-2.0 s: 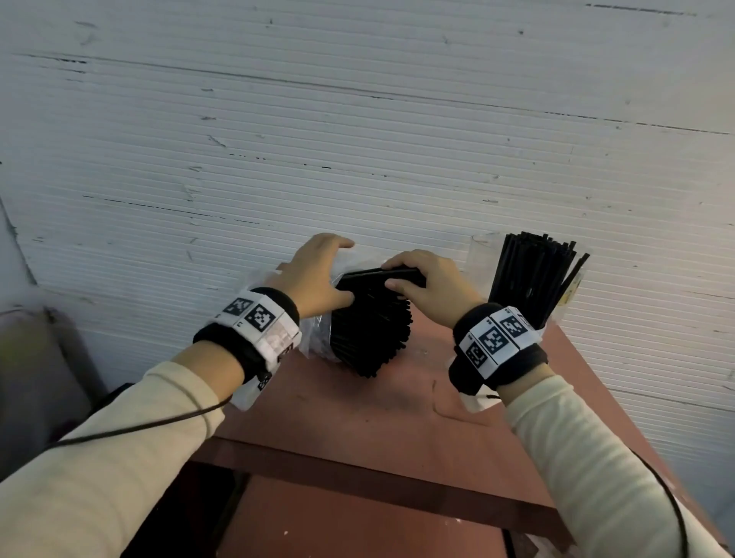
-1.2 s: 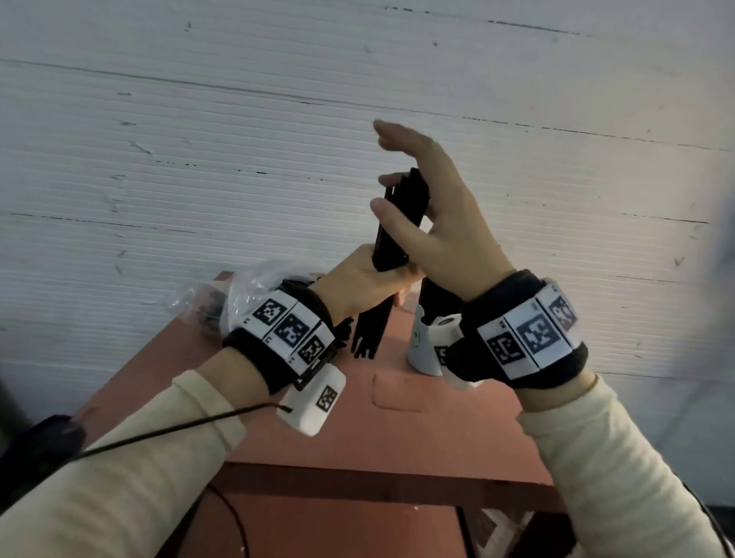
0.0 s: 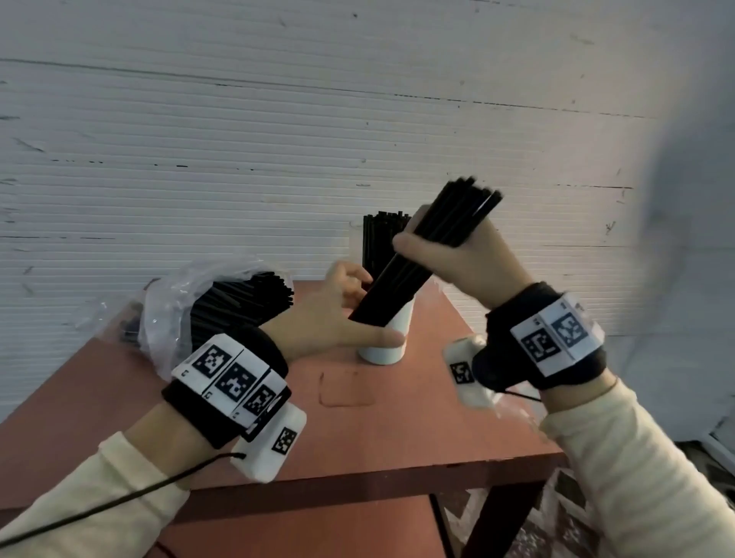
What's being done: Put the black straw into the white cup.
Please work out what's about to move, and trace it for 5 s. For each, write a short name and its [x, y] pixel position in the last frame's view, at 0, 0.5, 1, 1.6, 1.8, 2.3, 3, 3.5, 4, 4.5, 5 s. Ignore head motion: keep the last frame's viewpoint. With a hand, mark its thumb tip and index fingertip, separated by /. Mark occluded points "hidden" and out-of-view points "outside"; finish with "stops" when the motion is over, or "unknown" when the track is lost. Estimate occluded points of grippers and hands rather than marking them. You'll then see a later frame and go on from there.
bundle of black straws: [423, 255] [436, 217] [426, 222] [432, 229] [431, 230] [414, 233] [408, 242] [406, 242] [395, 239] [392, 243] [391, 249]
left hand: [403, 339]/[375, 280] [402, 319]/[392, 257] [412, 307]/[404, 274] [397, 313]/[399, 277] [382, 311]/[398, 281] [379, 320]/[393, 276] [371, 320]/[384, 279] [371, 326]/[377, 269] [382, 327]/[376, 259] [383, 329]/[374, 262] [388, 327]/[376, 271]
right hand: [396, 240]/[405, 247] [417, 197]/[423, 205] [404, 204]/[410, 209] [414, 210]/[417, 214] [414, 210]/[417, 215] [391, 218]/[405, 221] [383, 229]/[398, 227] [379, 228]/[398, 228] [363, 239]/[384, 221] [397, 193]/[396, 166] [401, 208]/[397, 189]

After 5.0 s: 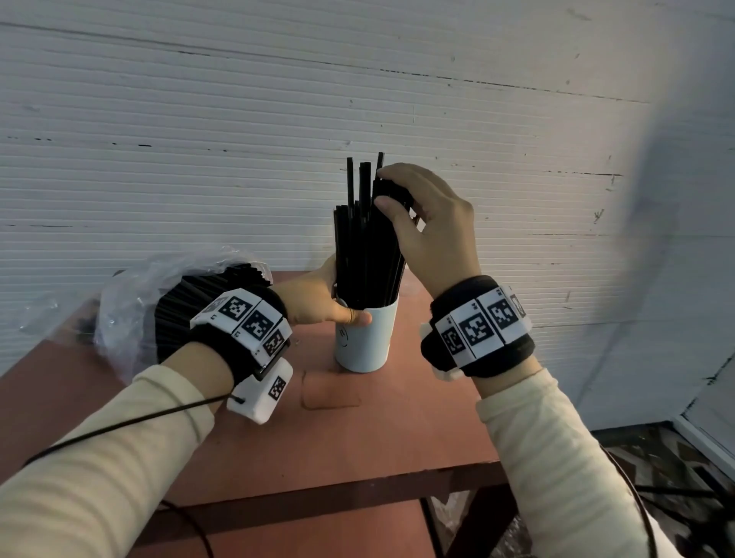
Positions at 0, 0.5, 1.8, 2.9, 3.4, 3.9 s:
left hand: [375, 324]/[361, 262] [370, 323]/[360, 258] [375, 325]/[362, 254] [367, 321]/[352, 258] [376, 325]/[355, 258] [358, 322]/[355, 274]
right hand: [388, 194]/[385, 172] [397, 216]/[405, 164] [388, 219]/[379, 205] [379, 193]/[375, 164] [381, 205]/[372, 168] [380, 219]/[386, 223]

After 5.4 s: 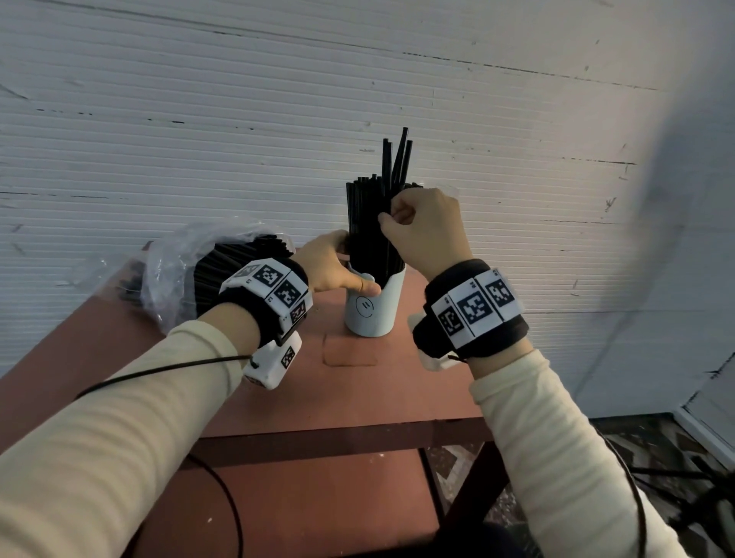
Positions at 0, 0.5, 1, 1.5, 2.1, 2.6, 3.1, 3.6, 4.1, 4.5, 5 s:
right hand: [383, 215]/[389, 223] [385, 252]/[390, 259] [401, 199]/[403, 205] [389, 232]/[394, 243] [411, 217]/[404, 223] [384, 173]/[391, 181] [393, 218]/[390, 218] [409, 153]/[409, 150] [427, 130]/[429, 136] [397, 209]/[394, 209] [395, 214]/[389, 224]

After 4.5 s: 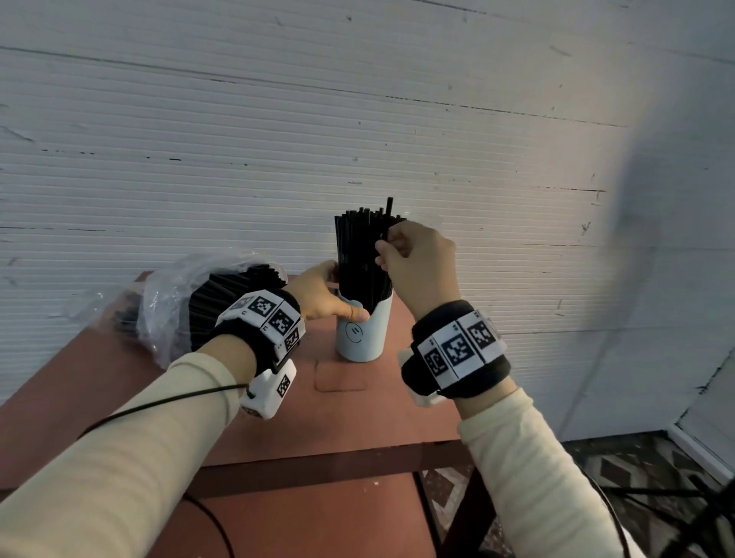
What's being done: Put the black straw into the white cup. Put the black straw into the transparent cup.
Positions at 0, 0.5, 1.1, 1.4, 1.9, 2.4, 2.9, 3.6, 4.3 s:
white cup with bear print: [362, 330] [362, 331] [362, 332] [362, 331] [363, 330] [362, 329] [332, 314] [295, 270] [291, 272]
left hand: [365, 318]/[352, 277] [367, 318]/[354, 277] [373, 317]/[356, 278] [366, 317]/[354, 276] [367, 315]/[359, 279] [331, 279]/[325, 236] [215, 280]/[222, 248] [221, 292]/[236, 267] [228, 296]/[244, 271]
right hand: [383, 240]/[379, 239] [380, 245]/[375, 253] [383, 253]/[382, 260] [369, 225]/[373, 190] [367, 223]/[364, 215] [366, 258]/[418, 214] [329, 298]/[346, 271] [304, 262]/[336, 245] [346, 240]/[385, 233]

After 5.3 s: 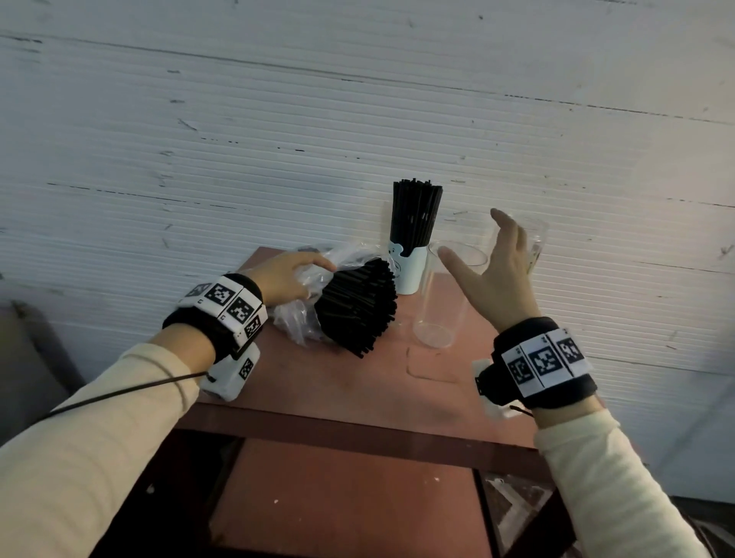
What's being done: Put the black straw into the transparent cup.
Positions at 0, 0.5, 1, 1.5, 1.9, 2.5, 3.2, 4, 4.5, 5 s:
bundle of black straws: hidden hidden [320, 279] [350, 271] [374, 275] [389, 244] [381, 257] [417, 281] [408, 302] [433, 299]
left hand: [306, 297]/[338, 272] [275, 271]/[305, 250] [282, 263]/[306, 241] [291, 267]/[304, 242] [369, 308]/[379, 273] [384, 267]/[366, 269] [383, 278]/[367, 286] [445, 320]/[435, 319] [434, 330]/[427, 328] [457, 333]/[430, 343]
right hand: [444, 249]/[491, 214] [306, 278]/[317, 283] [319, 287]/[306, 284] [350, 285]/[336, 278] [382, 291]/[366, 281] [414, 273]/[420, 262] [398, 282]/[402, 294] [406, 212]/[405, 172] [407, 251]/[400, 228] [405, 290]/[401, 261]

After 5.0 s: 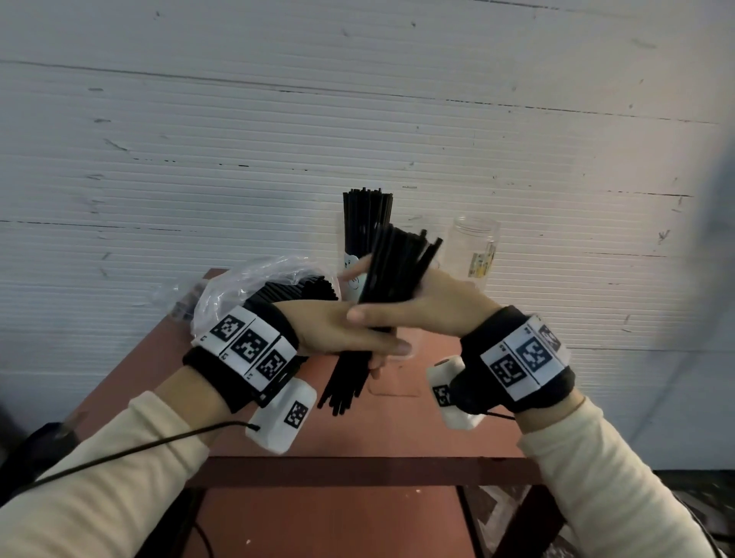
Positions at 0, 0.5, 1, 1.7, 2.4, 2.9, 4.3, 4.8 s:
transparent cup: [407, 339] [407, 339] [401, 307] [408, 291] stops
bundle of black straws: [377, 316] [478, 179] [398, 280] [385, 263] stops
bundle of black straws: hidden hidden hidden hidden [264, 307] [285, 298] [351, 323] [356, 328]
left hand: [408, 348]/[380, 362] [423, 288]/[376, 225] [422, 299]/[391, 253] [277, 263]/[288, 243] [216, 297]/[248, 271] [229, 298]/[249, 268] [385, 325]/[378, 318] [394, 348]/[391, 350]
right hand: [347, 310]/[344, 278] [456, 171]/[464, 182] [375, 257]/[409, 270] [300, 272]/[298, 276] [261, 319]/[246, 304] [286, 315]/[266, 308] [332, 255]/[321, 220] [345, 265]/[343, 264]

